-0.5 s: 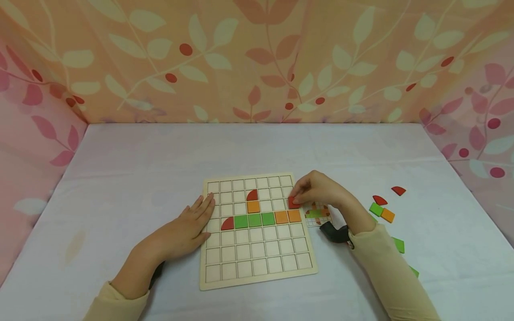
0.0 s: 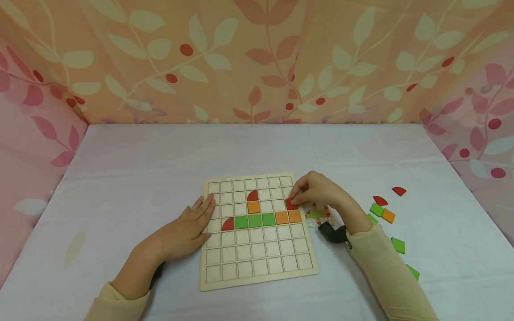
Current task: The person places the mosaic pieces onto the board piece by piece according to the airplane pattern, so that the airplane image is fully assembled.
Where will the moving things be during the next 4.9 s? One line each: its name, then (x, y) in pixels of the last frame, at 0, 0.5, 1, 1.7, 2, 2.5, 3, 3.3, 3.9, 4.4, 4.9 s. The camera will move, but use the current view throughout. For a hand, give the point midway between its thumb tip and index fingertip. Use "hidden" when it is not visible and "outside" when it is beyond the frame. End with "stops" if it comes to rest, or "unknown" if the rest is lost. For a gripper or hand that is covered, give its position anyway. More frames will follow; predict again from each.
red quarter-circle tile: (347, 236) (347, 236) (347, 236) (347, 236) (348, 235) (348, 235) (348, 235) (349, 236) (345, 222) (323, 215) (303, 216)
right hand: (290, 203) (292, 203) (319, 198) (348, 226) (347, 231) (349, 234) (350, 235) (350, 237) (344, 224) (321, 216) (299, 218)

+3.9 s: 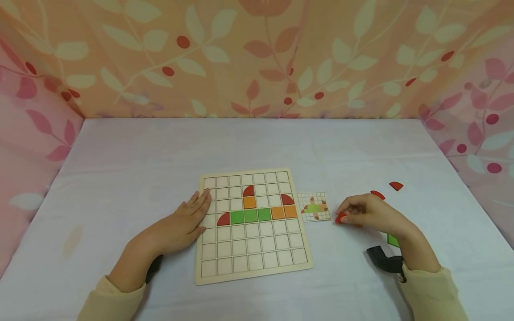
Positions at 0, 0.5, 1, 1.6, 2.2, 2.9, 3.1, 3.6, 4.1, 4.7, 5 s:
red quarter-circle tile: (341, 218) (319, 211) (299, 211) (259, 222) (224, 235) (209, 235) stops
right hand: (340, 220) (317, 212) (295, 214) (258, 220) (224, 232) (210, 233) (209, 234) (210, 233) (226, 222) (277, 213) (311, 211)

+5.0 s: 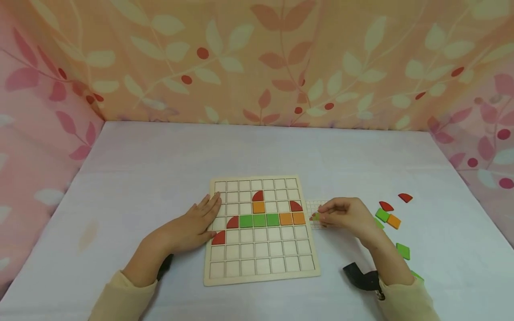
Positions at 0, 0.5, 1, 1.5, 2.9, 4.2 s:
green square tile: (381, 225) (381, 225) (381, 225) (381, 225) (375, 225) (339, 220)
right hand: (318, 217) (349, 218) (372, 219) (382, 224) (379, 226) (341, 218)

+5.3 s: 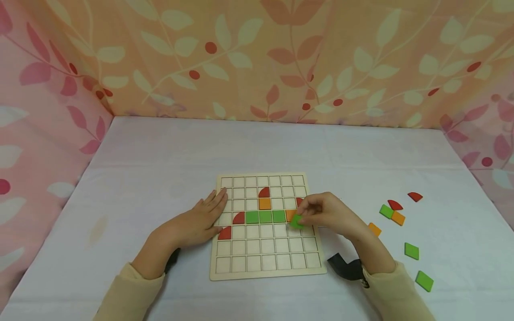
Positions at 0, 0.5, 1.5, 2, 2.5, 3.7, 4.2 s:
green square tile: (297, 221) (278, 225) (244, 230) (240, 229) stops
right hand: (298, 222) (276, 225) (242, 228) (239, 227) (238, 228) (264, 224) (312, 214)

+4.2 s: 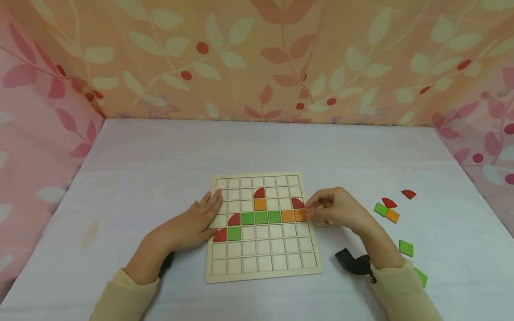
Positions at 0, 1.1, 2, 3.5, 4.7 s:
green square tile: (381, 210) (381, 210) (381, 209) (377, 212) (358, 209)
right hand: (307, 214) (375, 197) (383, 203) (378, 210) (358, 207)

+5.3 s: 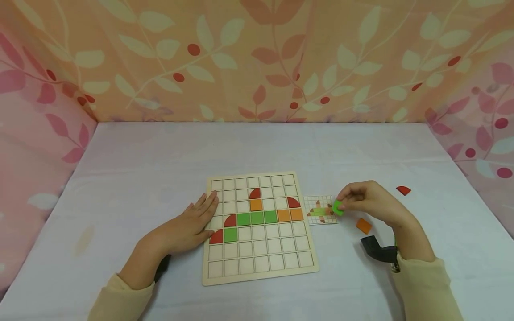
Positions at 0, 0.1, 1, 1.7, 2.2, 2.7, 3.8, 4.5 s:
green square tile: (338, 208) (334, 208) (301, 209) (266, 217) (251, 226) (247, 229) (246, 233) (246, 233)
right hand: (338, 207) (334, 207) (300, 209) (265, 216) (249, 226) (246, 225) (247, 229) (247, 229)

